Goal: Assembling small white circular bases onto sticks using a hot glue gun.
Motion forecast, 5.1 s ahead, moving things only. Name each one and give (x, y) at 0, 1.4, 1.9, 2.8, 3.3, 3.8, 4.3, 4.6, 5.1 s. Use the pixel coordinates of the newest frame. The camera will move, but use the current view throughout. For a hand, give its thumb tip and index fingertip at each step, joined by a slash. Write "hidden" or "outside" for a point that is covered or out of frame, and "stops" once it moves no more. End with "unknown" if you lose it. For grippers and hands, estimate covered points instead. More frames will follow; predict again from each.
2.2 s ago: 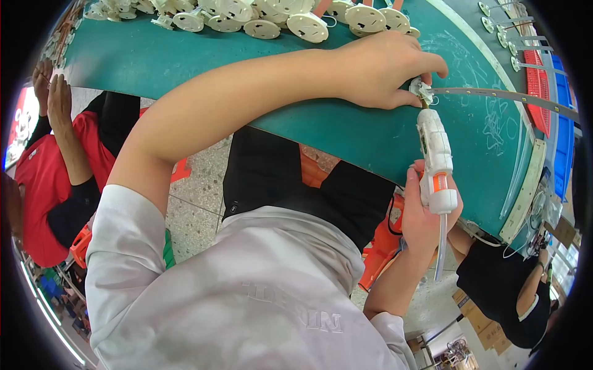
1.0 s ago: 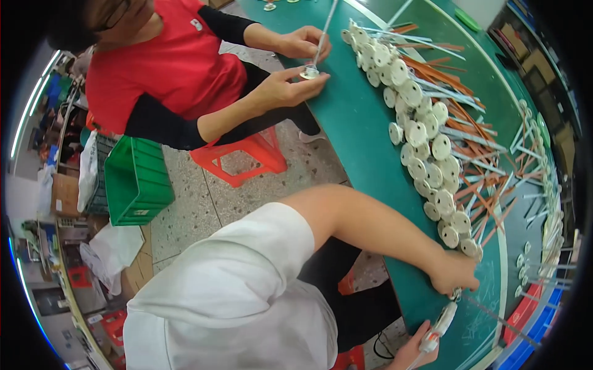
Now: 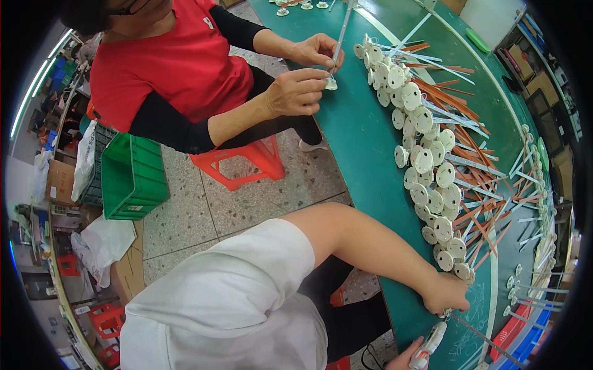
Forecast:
white hot glue gun: (432, 342) (426, 355) (419, 345) (425, 341) (424, 344) (427, 342) (433, 343) stops
LED strip on white round base: (480, 335) (470, 342) (478, 340) (483, 337) (484, 338) (480, 333) (488, 332) (487, 332) (484, 336)
right hand: (420, 336)/(416, 351) (414, 348)/(405, 361) (414, 342)/(412, 349) (415, 340)/(414, 345) (415, 341)/(411, 351) (416, 338)/(407, 352) (421, 339)/(414, 346) stops

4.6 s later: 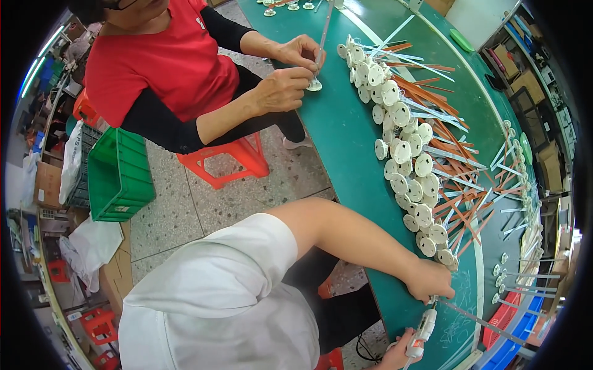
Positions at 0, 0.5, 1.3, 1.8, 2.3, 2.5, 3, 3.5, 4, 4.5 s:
LED strip on white round base: (476, 319) (474, 323) (476, 306) (478, 301) (476, 298) (475, 299) (464, 294) stops
left hand: (422, 302)/(440, 295) (419, 309)/(440, 299) (423, 295)/(449, 293) (420, 291)/(447, 296) (421, 290)/(450, 299) (420, 291)/(449, 299) (423, 289)/(451, 299) stops

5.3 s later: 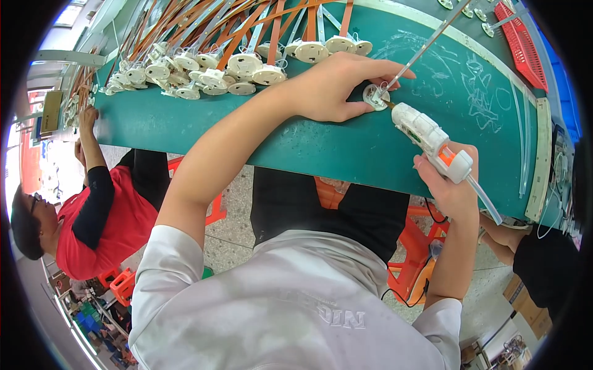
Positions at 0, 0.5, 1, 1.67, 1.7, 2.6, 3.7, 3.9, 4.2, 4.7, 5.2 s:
white hot glue gun: (429, 140) (425, 141) (425, 141) (398, 149) (399, 149) (438, 124) (437, 132) stops
LED strip on white round base: (425, 48) (429, 44) (431, 40) (424, 38) (425, 37) (463, 42) hidden hidden hidden (530, 36) (528, 32)
left hand: (371, 108)/(411, 78) (371, 108)/(411, 79) (369, 106)/(411, 79) (364, 109)/(407, 76) (364, 109)/(408, 76) (383, 114)/(406, 43) (392, 127)/(382, 113) (392, 124)/(379, 111) (391, 123)/(369, 113) (386, 119)/(357, 115) (386, 120)/(357, 116)
right hand: (415, 161)/(424, 162) (413, 159)/(423, 165) (412, 158)/(425, 165) (406, 166)/(421, 168) (406, 167)/(421, 169) (433, 147)/(452, 118) (485, 19)/(488, 28) (491, 26)/(494, 35) (507, 43)/(508, 49) stops

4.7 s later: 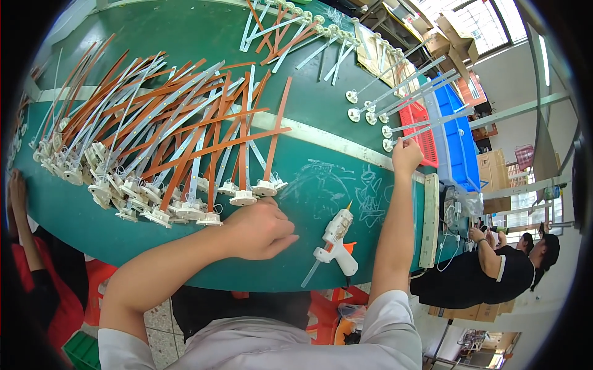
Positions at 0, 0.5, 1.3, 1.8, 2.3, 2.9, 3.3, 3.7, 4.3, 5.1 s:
white hot glue gun: (335, 239) (335, 239) (335, 239) (335, 239) (335, 239) (335, 239) (335, 239) (335, 239) (335, 239) (366, 265)
LED strip on white round base: (243, 146) (243, 146) (243, 146) (243, 146) (243, 147) (332, 204) (387, 242) (356, 217) (332, 218) (343, 217)
left hand: (294, 240)/(271, 239) (293, 240)/(270, 238) (294, 242)/(272, 240) (294, 242)/(278, 238) (295, 243)/(281, 239) (295, 237)/(289, 231) (292, 230)/(291, 220) (294, 238)/(304, 217) stops
right hand: (398, 137)/(401, 142) (399, 137)/(401, 142) (400, 141)/(402, 145) (295, 141)/(302, 138) (259, 144)/(268, 139) (353, 229)/(352, 239) (353, 258)/(345, 259) (311, 227)/(306, 220) (317, 244)/(310, 230) (350, 288)/(354, 258)

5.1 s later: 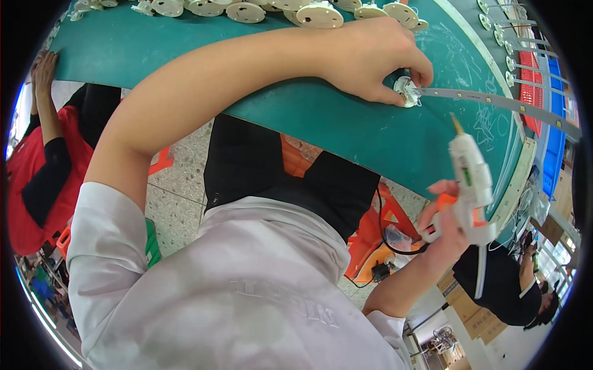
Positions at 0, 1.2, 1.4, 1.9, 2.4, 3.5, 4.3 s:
white hot glue gun: (471, 185) (441, 165) (441, 164) (439, 166) (436, 162) (432, 160) (428, 163)
right hand: (443, 207)/(458, 170) (415, 173)/(422, 174) (415, 177)/(421, 181) (418, 176)/(419, 174) (417, 173)/(419, 172) (410, 171)/(415, 177) (408, 174)/(415, 175)

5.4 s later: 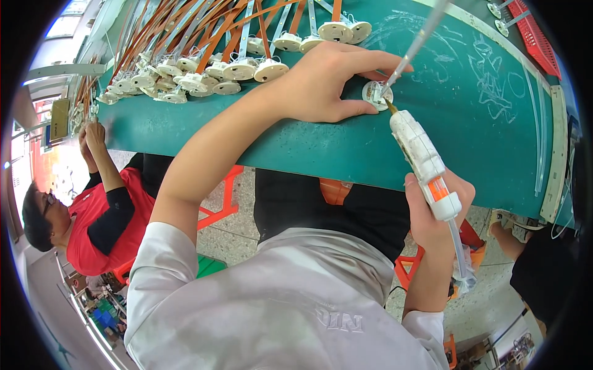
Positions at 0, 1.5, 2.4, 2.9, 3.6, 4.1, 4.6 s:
white hot glue gun: (423, 162) (426, 154) (429, 151) (430, 149) (429, 151) (432, 150) (438, 148)
LED strip on white round base: (414, 48) (429, 43) (428, 42) (424, 42) (423, 40) (429, 40) hidden
right hand: (411, 174)/(415, 166) (412, 171)/(415, 172) (409, 172)/(419, 158) (412, 173)/(415, 158) (410, 175)/(423, 156) (418, 171)/(415, 159) (427, 172)/(426, 163)

